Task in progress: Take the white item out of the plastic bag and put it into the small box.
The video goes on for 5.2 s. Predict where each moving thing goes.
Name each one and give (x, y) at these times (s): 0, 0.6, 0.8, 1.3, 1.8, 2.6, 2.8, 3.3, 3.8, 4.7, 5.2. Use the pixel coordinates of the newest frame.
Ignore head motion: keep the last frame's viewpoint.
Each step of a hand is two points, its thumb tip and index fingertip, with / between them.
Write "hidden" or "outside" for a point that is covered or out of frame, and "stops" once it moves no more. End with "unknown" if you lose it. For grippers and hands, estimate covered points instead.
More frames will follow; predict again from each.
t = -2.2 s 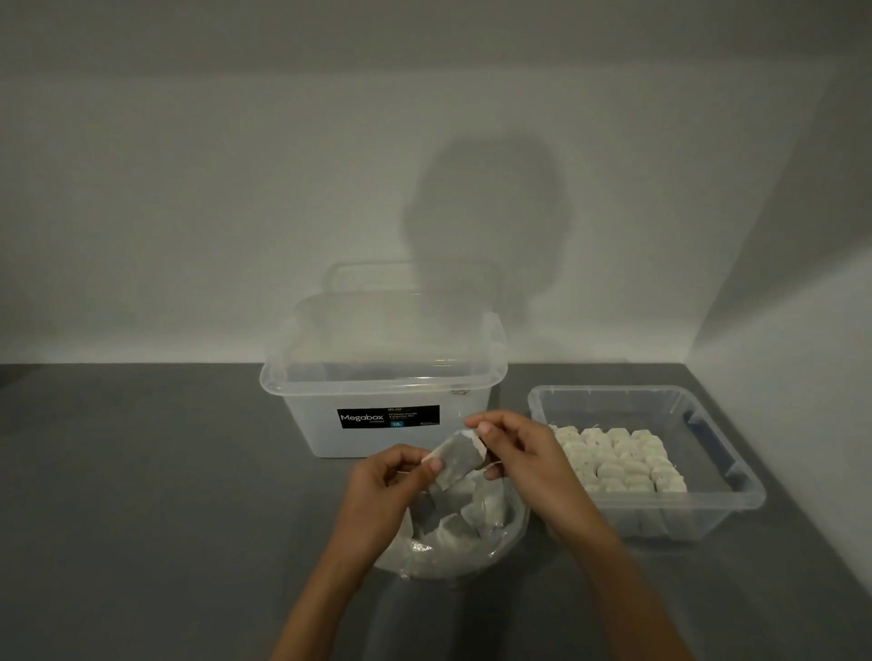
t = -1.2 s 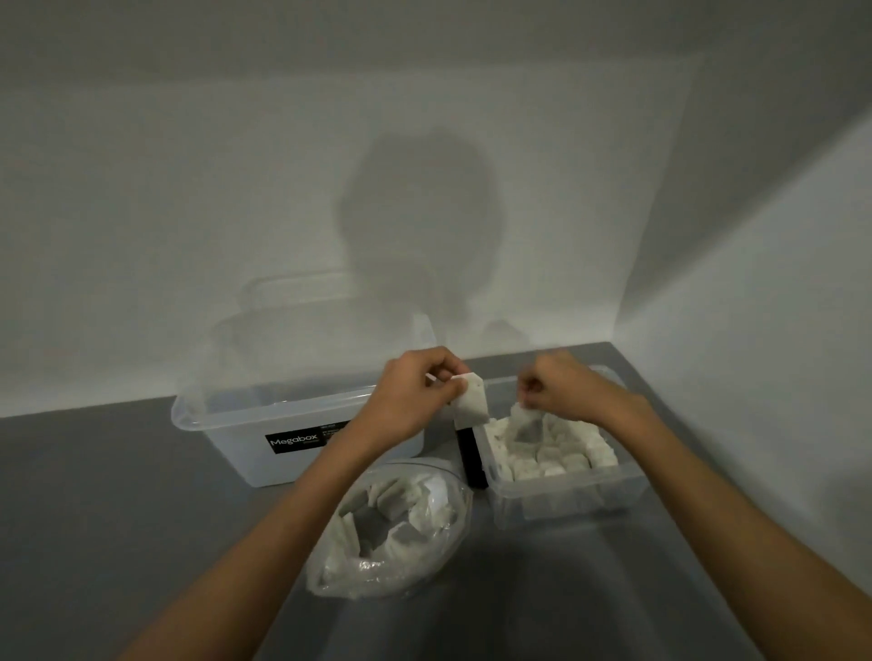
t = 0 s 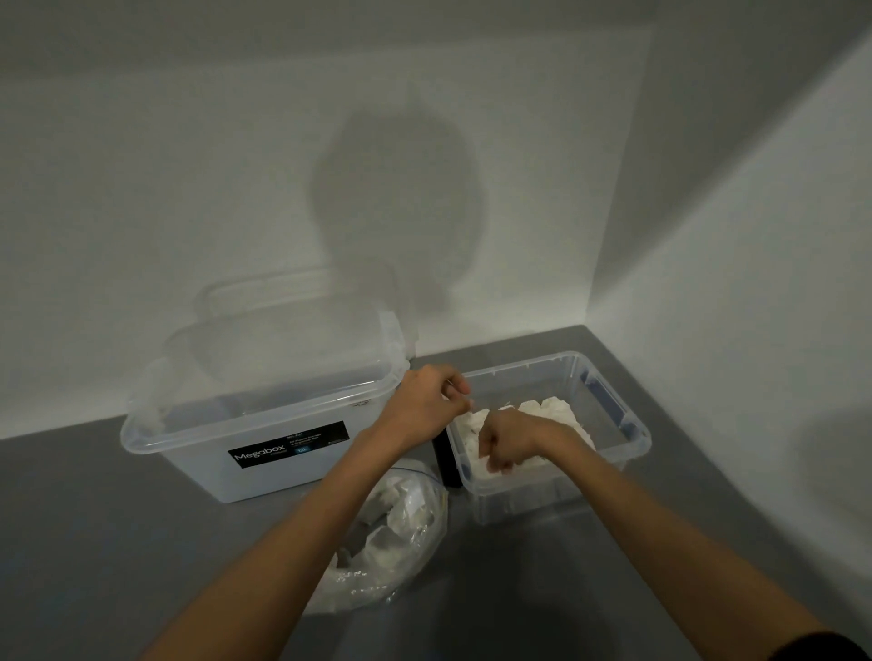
white sachet: hidden hidden hidden hidden hidden (356, 494) (344, 501) (318, 532) (287, 531) (392, 474) (452, 407)
white sachet: hidden hidden hidden hidden hidden hidden hidden hidden (349, 518) (400, 434) (502, 404)
left hand: (471, 398)/(468, 392) (448, 404)/(448, 402) (435, 403)/(435, 400) (360, 477)/(367, 480) (369, 519)/(372, 488) (352, 524)/(341, 514) (353, 517)/(343, 497) (313, 520)/(312, 514) (266, 514)/(282, 517) (394, 455)/(394, 456) (460, 407)/(440, 391)
right hand: (494, 463)/(482, 455) (488, 466)/(483, 460) (492, 463)/(489, 458) (371, 429)/(371, 432) (371, 512)/(364, 503) (374, 482)/(373, 471) (355, 500)/(347, 505) (384, 540)/(365, 512) (366, 498)/(353, 500) (424, 409)/(417, 412) (512, 375)/(505, 382)

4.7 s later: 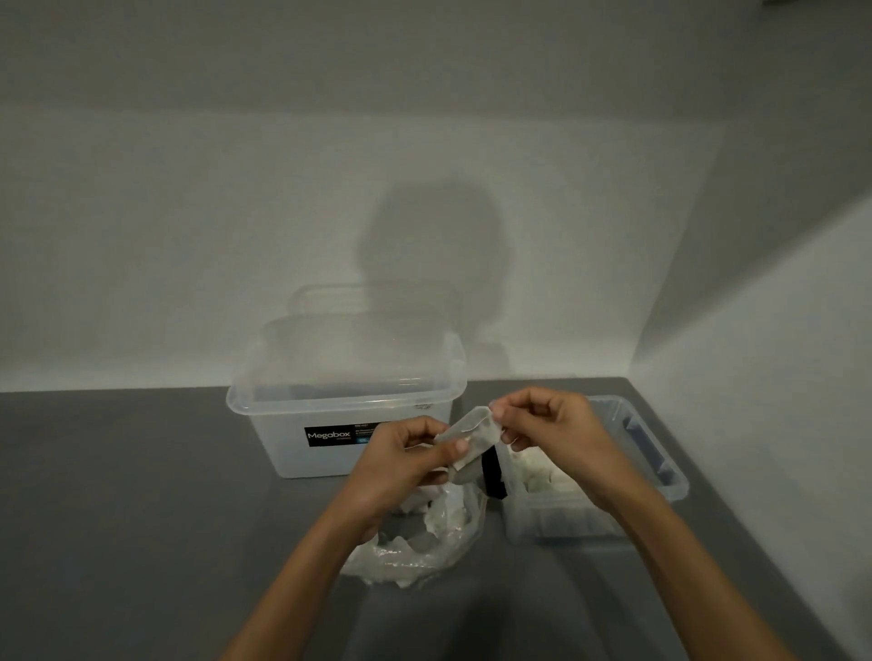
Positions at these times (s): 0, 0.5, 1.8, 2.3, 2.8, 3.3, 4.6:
white sachet: (463, 461) (516, 418) (550, 418) (525, 446) (513, 452) (516, 444) (516, 444)
white sachet: (473, 429) (554, 426) hidden hidden hidden hidden hidden
left hand: (466, 446)/(463, 449) (521, 419)/(505, 403) (539, 406)/(537, 407) (511, 405)/(515, 405) (502, 413)/(507, 413) (484, 425)/(491, 422) (366, 510)/(381, 504)
right hand: (497, 411)/(490, 414) (566, 402)/(559, 408) (557, 406)/(549, 405) (531, 436)/(533, 440) (523, 442)/(525, 444) (549, 419)/(542, 425) (402, 523)/(397, 528)

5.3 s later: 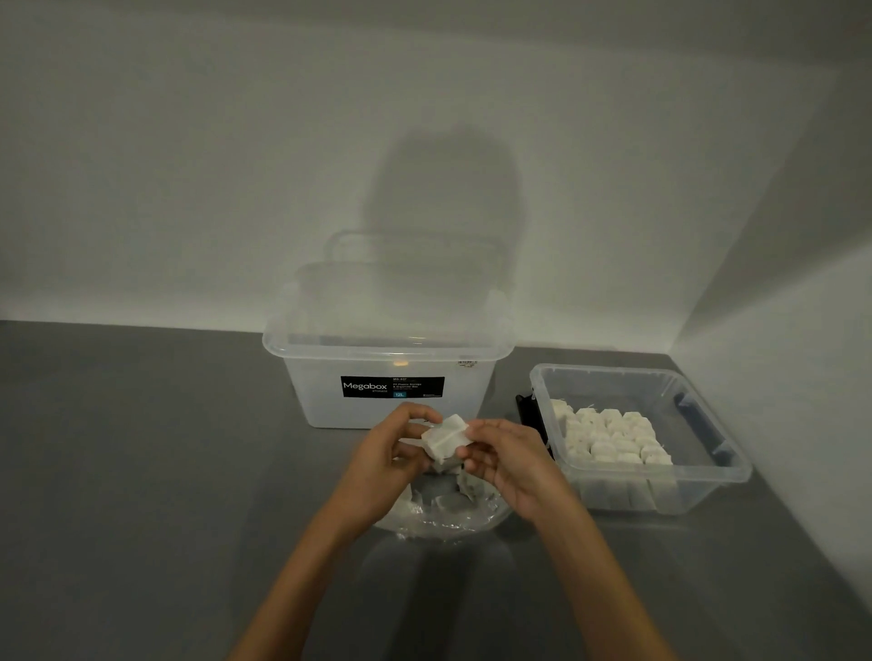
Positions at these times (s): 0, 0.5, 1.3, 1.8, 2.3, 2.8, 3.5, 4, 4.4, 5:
white sachet: (446, 438) (426, 429) (415, 419) (397, 437) (401, 455) (443, 430) (611, 402) (649, 389) (596, 418) (583, 422)
white sachet: hidden hidden hidden hidden (439, 429) (450, 398) (624, 373) (679, 381) (627, 412) (609, 422)
left hand: (426, 461)/(442, 424) (405, 408)/(426, 406) (416, 408)/(416, 404) (392, 420)/(386, 410) (402, 425)/(415, 438) (448, 407)/(448, 420) (612, 380)/(617, 381) (662, 374)/(659, 374) (609, 396)/(603, 397) (570, 404)/(573, 399)
right hand: (465, 433)/(460, 430) (449, 419)/(444, 413) (425, 409)/(425, 404) (438, 472)/(439, 454) (452, 433)/(448, 430) (488, 386)/(484, 365) (636, 360)/(626, 336) (683, 355)/(668, 349) (635, 385)/(625, 395) (622, 404)/(611, 408)

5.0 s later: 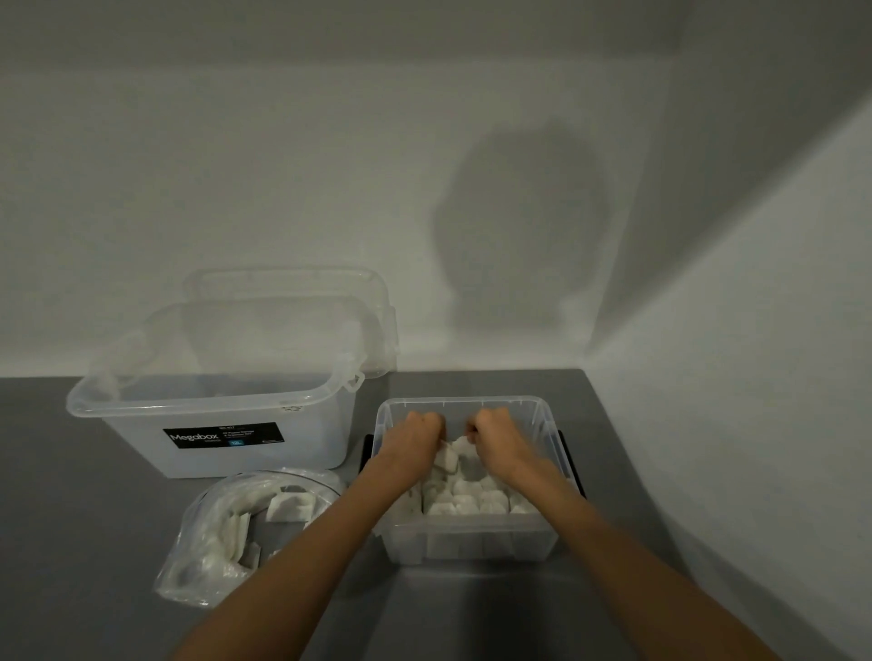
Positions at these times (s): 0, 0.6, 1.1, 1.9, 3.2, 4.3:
white sachet: hidden hidden hidden hidden (227, 525) (182, 460)
left hand: (429, 440)/(438, 432) (433, 458)/(437, 425) (426, 441)/(431, 411) (311, 406)/(307, 416) (193, 528)/(216, 494) (196, 476)/(212, 458)
right hand: (482, 437)/(473, 442) (480, 440)/(470, 438) (478, 430)/(472, 432) (369, 385)/(359, 386) (236, 511)/(242, 521) (191, 454)/(190, 442)

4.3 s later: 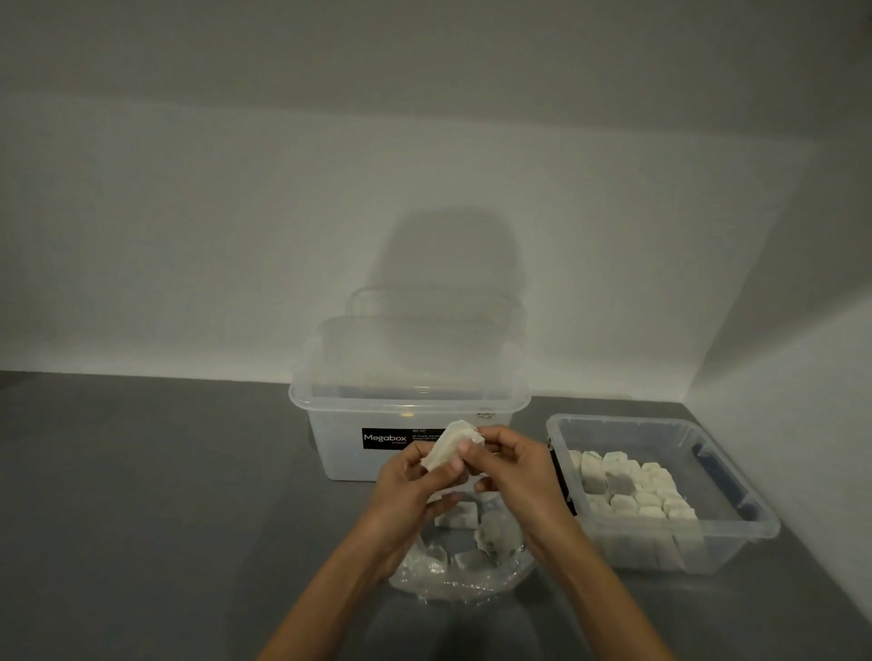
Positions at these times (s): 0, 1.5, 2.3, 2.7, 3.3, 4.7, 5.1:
white sachet: (447, 451) (508, 422) (639, 430) (628, 443) (663, 462) (647, 475) (647, 475)
white sachet: (459, 438) (547, 415) (665, 443) (637, 471) hidden hidden hidden
left hand: (466, 466)/(461, 453) (509, 404)/(510, 398) (635, 415)/(638, 415) (627, 428)/(628, 430) (663, 441)/(663, 438) (554, 405)/(554, 402) (425, 478)/(415, 479)
right hand: (461, 445)/(458, 435) (566, 399)/(567, 400) (682, 422)/(675, 428) (665, 445)/(649, 443) (693, 407)/(683, 413) (631, 403)/(621, 407) (491, 465)/(481, 466)

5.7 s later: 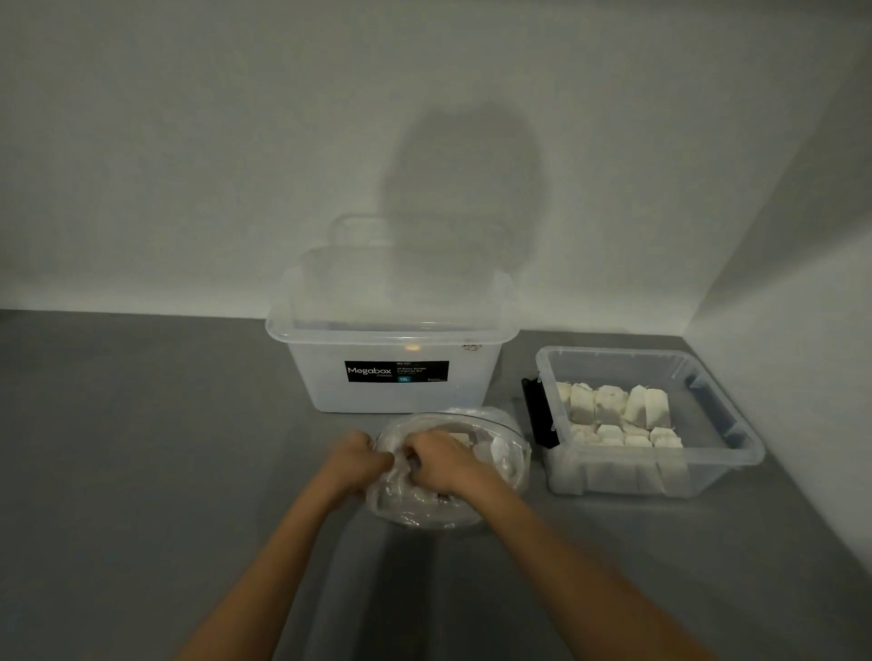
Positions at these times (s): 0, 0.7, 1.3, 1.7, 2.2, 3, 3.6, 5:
white sachet: hidden hidden hidden (470, 442) (474, 426) (439, 384) (544, 351) (565, 399)
white sachet: hidden hidden hidden (467, 390) (485, 378) (482, 384) (557, 374) (702, 390)
left hand: (391, 462)/(381, 465) (396, 451)/(383, 457) (396, 453)/(382, 452) (401, 400)/(398, 386) (465, 425)/(450, 408) (441, 375)/(442, 382) (550, 330)/(549, 336) (557, 368)/(557, 366)
right hand: (414, 471)/(413, 467) (430, 472)/(419, 471) (429, 463)/(434, 469) (460, 402)/(471, 408) (478, 389)/(482, 392) (485, 392)/(484, 389) (553, 387)/(557, 377) (704, 397)/(708, 393)

